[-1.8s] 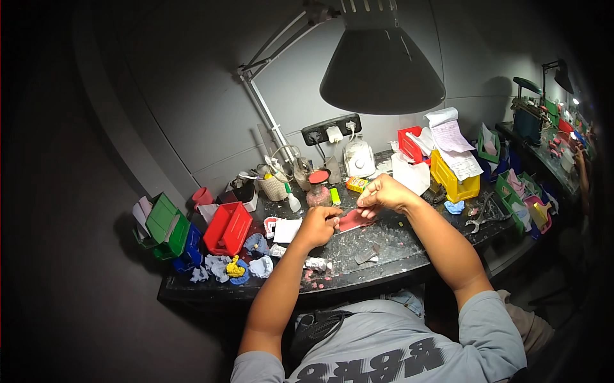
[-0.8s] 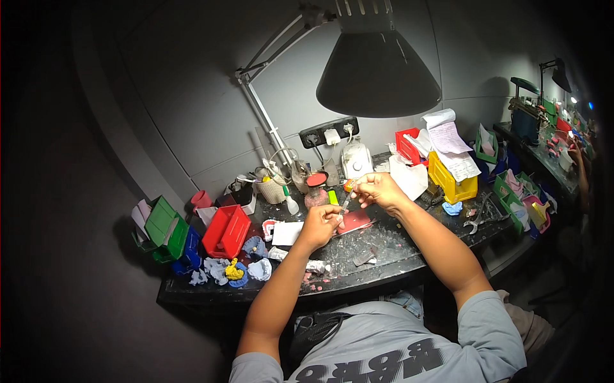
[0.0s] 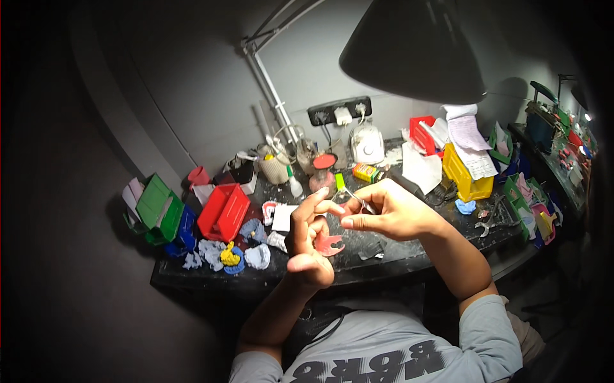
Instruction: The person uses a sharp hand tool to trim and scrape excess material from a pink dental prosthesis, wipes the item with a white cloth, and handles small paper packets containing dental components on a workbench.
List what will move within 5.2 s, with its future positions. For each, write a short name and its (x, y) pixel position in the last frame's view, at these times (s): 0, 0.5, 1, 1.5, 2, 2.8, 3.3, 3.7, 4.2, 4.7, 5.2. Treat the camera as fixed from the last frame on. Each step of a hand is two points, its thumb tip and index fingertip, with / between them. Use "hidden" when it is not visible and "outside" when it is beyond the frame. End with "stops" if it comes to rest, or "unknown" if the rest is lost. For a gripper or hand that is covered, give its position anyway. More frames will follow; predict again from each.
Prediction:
pink dental prosthesis: (327, 245) (331, 262) (339, 250) (338, 255) (338, 256) (360, 259) (359, 264) (350, 270) (359, 277) (353, 268) (350, 258)
metal carving knife: (361, 202) (368, 244) (388, 247) (381, 252) (403, 247) (403, 251) (412, 254) (409, 257) (401, 278) (404, 252) (385, 241)
left hand: (290, 271)/(318, 190) (312, 308)/(321, 211) (351, 262)/(343, 233) (343, 271)/(334, 240) (324, 263)/(340, 230) (367, 271)/(359, 245) (352, 263)/(357, 247) (343, 262)/(362, 266) (353, 268)/(365, 273) (347, 257)/(361, 265) (344, 243)/(356, 248)
right hand: (347, 225)/(348, 224) (347, 257)/(347, 259) (363, 248)/(363, 241) (399, 266)/(380, 252) (412, 250)/(409, 234) (389, 257)/(387, 228) (401, 256)/(393, 242) (393, 257)/(394, 239) (373, 278)/(368, 259) (375, 243)/(370, 224) (362, 240)/(359, 229)

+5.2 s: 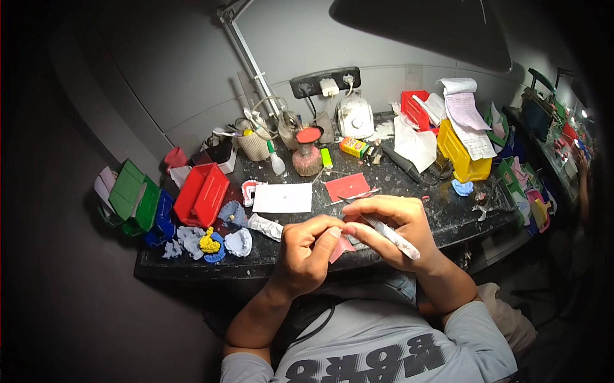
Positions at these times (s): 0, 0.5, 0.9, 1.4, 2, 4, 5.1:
pink dental prosthesis: (342, 247) (330, 154) (335, 150) (331, 150) (337, 151) (333, 144) (329, 154)
metal carving knife: (381, 228) (360, 147) (362, 153) (357, 164) (360, 159) (364, 159) (359, 164)
left hand: (334, 230)/(348, 234) (326, 141)/(324, 139) (329, 147)/(327, 147) (329, 149)/(327, 149) (331, 147)/(339, 161) (329, 150)/(335, 155) (319, 146)/(330, 143)
right hand: (355, 227)/(352, 213) (339, 148)/(337, 130) (338, 155)/(338, 139) (342, 159)/(336, 144) (345, 149)/(347, 131) (347, 144)/(349, 128) (344, 148)/(342, 132)

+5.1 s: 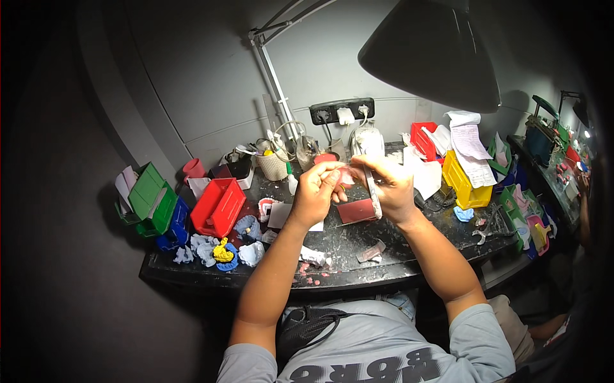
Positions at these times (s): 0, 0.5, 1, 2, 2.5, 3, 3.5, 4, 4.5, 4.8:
metal carving knife: (371, 188) (373, 173) (365, 178) (351, 177) (347, 167) (352, 180) (348, 177) (349, 178) (342, 181) (361, 167)
left hand: (336, 170)/(346, 168) (328, 168)/(337, 167) (334, 169)/(336, 164) (434, 362)/(455, 351) (302, 143)/(301, 136) (322, 166)/(320, 148) (321, 164)/(324, 154) (334, 173)/(335, 167) stops
right hand: (358, 173)/(358, 159) (366, 163)/(368, 144) (354, 173)/(353, 154) (365, 169)/(356, 153) (353, 164)/(350, 146) (359, 168)/(358, 150) (355, 166)/(350, 150) (355, 169)/(345, 154) (352, 172)/(343, 158) (352, 162)/(350, 154)

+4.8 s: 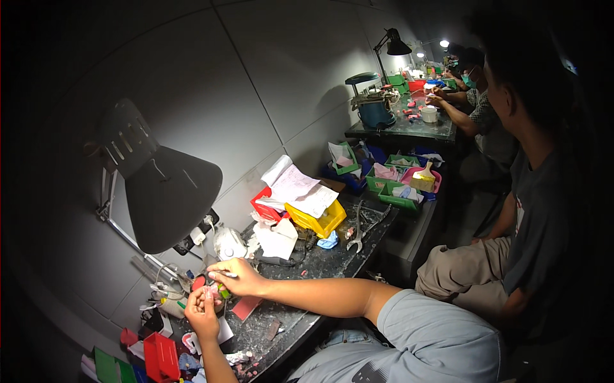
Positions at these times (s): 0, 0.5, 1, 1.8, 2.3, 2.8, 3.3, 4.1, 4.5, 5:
pink dental prosthesis: (211, 292) (211, 318) (226, 351) (219, 368) (218, 363) (195, 285) (202, 298) (216, 298) (216, 296) hidden
metal carving knife: (224, 273) (234, 264) (231, 268) (231, 266) (226, 269) (231, 272) (256, 287) stops
white cloth: (276, 239) (276, 239) (276, 239) (276, 239) (276, 239) (276, 239) (276, 239) (205, 289) (210, 291) (216, 296)
left hand: (207, 292)/(206, 287) (204, 322)/(202, 312) (221, 357)/(212, 343) (207, 367)/(217, 348) (207, 363)/(215, 344) (190, 286)/(192, 281) (196, 297)/(197, 293) (215, 295)/(216, 292) (214, 293)/(219, 293) (223, 302)/(223, 294)
right hand: (212, 276)/(209, 270) (218, 265)/(217, 269) (216, 269)/(212, 266) (215, 269)/(212, 264) (214, 273)/(209, 269) (225, 271)/(245, 278) (255, 269)/(259, 256) (219, 295)/(218, 289) stops

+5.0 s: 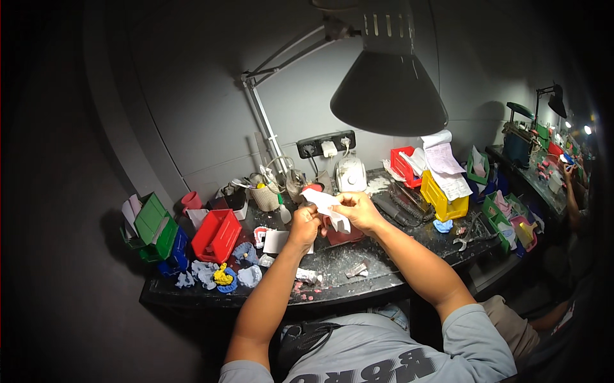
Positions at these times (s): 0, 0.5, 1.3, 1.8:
white cloth: (327, 208) (325, 207) (334, 213) (362, 187)
left hand: (324, 218)/(329, 211) (322, 207)/(326, 210) (332, 210)/(330, 208) (326, 203)/(330, 206)
right hand: (331, 207)/(330, 207) (331, 211)/(329, 204) (340, 210)/(336, 207) (363, 184)/(361, 181)

